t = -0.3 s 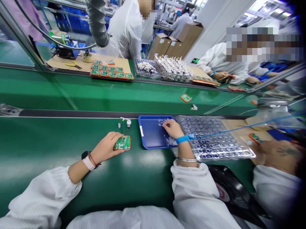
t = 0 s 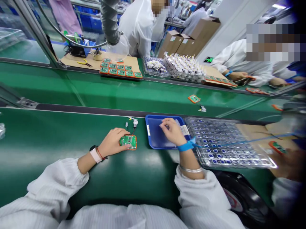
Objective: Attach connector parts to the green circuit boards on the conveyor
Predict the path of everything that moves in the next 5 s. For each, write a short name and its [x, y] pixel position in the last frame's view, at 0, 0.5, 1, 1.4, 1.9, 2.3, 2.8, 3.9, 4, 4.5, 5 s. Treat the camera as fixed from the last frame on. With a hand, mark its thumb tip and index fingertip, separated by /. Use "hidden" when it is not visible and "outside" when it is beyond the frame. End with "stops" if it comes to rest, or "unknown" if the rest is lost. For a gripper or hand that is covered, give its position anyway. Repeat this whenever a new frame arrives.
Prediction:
green circuit board in orange frame with wired connector: [128, 142] [125, 145] [128, 143] [129, 143] [126, 143] [126, 144] [129, 144] [97, 91] stops
green circuit board in orange frame with wired connector: [194, 99] [194, 99] [194, 99] [194, 99] [194, 99] [194, 99] [194, 99] [137, 103] [114, 126] [118, 158] [124, 150]
left hand: [131, 145]/[131, 135] [129, 138]/[129, 140] [128, 138]/[129, 137] [129, 139]/[130, 137] [130, 136]/[130, 138] [129, 138]/[130, 140] [128, 154]/[132, 137] [121, 98]/[121, 94] [125, 106]/[128, 105] [126, 146]/[129, 127] [126, 146]/[129, 134]
right hand: [160, 126]/[160, 129] [132, 137]/[132, 141] [148, 129]/[147, 132] [171, 125]/[170, 127] [144, 132]/[143, 135] [133, 137]/[132, 141] [139, 134]/[138, 135] [139, 107]/[135, 107] [131, 124]/[124, 125] [128, 134]/[123, 133] [128, 134]/[123, 129]

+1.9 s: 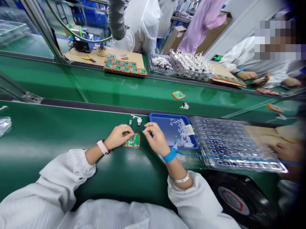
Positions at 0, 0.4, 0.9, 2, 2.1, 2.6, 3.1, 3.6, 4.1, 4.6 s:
green circuit board in orange frame with wired connector: [131, 141] [131, 142] [134, 142] [104, 86] stops
green circuit board in orange frame with wired connector: [178, 95] [178, 95] [178, 95] [142, 100] [120, 123] [123, 155] [129, 147] [133, 147] [142, 151] [144, 153]
left hand: [133, 134]/[134, 136] [133, 136]/[133, 138] [131, 152]/[135, 135] [125, 95]/[126, 91] [130, 103]/[132, 102] [129, 143]/[133, 125] [129, 144]/[133, 132] [128, 140]/[131, 131] [129, 141]/[131, 131] [132, 140]/[133, 131]
right hand: [148, 130]/[147, 133] [136, 135]/[136, 138] [143, 132]/[142, 133] [143, 104]/[139, 105] [135, 122]/[128, 122] [131, 132]/[126, 130] [132, 132]/[127, 127] [168, 118]/[166, 118] [185, 115]/[181, 118] [180, 116]/[181, 112]

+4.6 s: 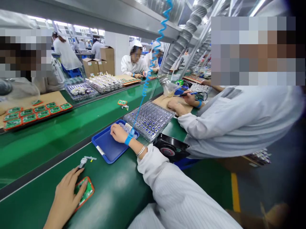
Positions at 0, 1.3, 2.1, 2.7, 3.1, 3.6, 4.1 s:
green circuit board in orange frame with wired connector: [84, 191] [62, 204] [71, 195] [67, 198] [60, 206] [65, 203] [72, 198]
left hand: [87, 180]/[84, 169] [81, 186]/[83, 187] [81, 187]/[83, 181] [81, 185]/[82, 181] [81, 185]/[83, 185] [82, 185]/[85, 187] [73, 171]/[73, 166]
right hand: [108, 128]/[109, 125] [84, 183]/[85, 186] [117, 132]/[118, 134] [112, 136]/[113, 139] [83, 182]/[85, 185] [87, 181]/[88, 185] [91, 161]/[84, 165]

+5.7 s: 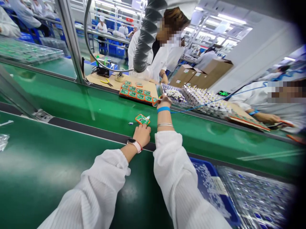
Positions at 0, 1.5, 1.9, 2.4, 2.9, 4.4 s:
green circuit board in orange frame with wired connector: [142, 120] [134, 119] [134, 120] [132, 119] [132, 120] [134, 121]
green circuit board in orange frame with wired connector: [156, 102] [165, 109] [165, 109] [160, 107] [160, 107] hidden
left hand: [148, 134]/[149, 133] [151, 136]/[153, 136] [154, 136]/[154, 137] [153, 136]/[152, 137] stops
right hand: [155, 91]/[155, 95] [170, 103]/[171, 104] [169, 103]/[169, 104] [162, 100]/[163, 101] [161, 100]/[161, 101] unknown

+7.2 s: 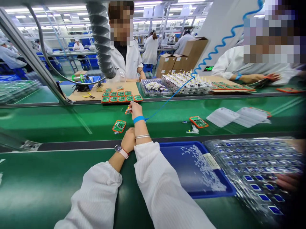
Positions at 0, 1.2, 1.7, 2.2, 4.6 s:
green circuit board in orange frame with wired connector: [128, 110] [125, 110] [126, 115] [132, 106] [170, 74]
green circuit board in orange frame with wired connector: [198, 122] [198, 122] [198, 122] [198, 122] [118, 118]
left hand: [141, 137]/[142, 134] [137, 133]/[137, 133] [139, 138]/[137, 139] [148, 129]/[146, 129] [119, 108]/[117, 108]
right hand: [130, 101]/[130, 104] [126, 102]/[126, 105] [128, 103]/[127, 110] [131, 97]/[129, 100] [181, 64]/[172, 76]

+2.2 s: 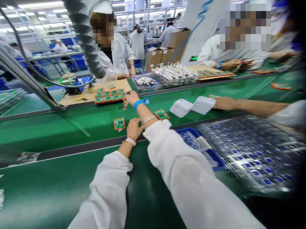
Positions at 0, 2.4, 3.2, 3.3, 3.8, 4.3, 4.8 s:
green circuit board in orange frame with wired connector: [125, 104] [157, 69] [141, 166] [138, 164] [138, 166] [142, 170] [143, 160]
green circuit board in orange frame with wired connector: [162, 114] [111, 116] hidden hidden hidden hidden [56, 206]
left hand: [143, 124]/[142, 124] [112, 108]/[111, 107] [146, 159]/[144, 152] [142, 157]/[140, 152] [127, 141]/[123, 143] [100, 190]/[100, 189] [84, 173]/[77, 171]
right hand: [123, 95]/[122, 98] [166, 58]/[159, 71] [142, 161]/[138, 153] [139, 161]/[137, 153] [135, 159]/[139, 156] [139, 161]/[142, 159] [139, 149]/[141, 149]

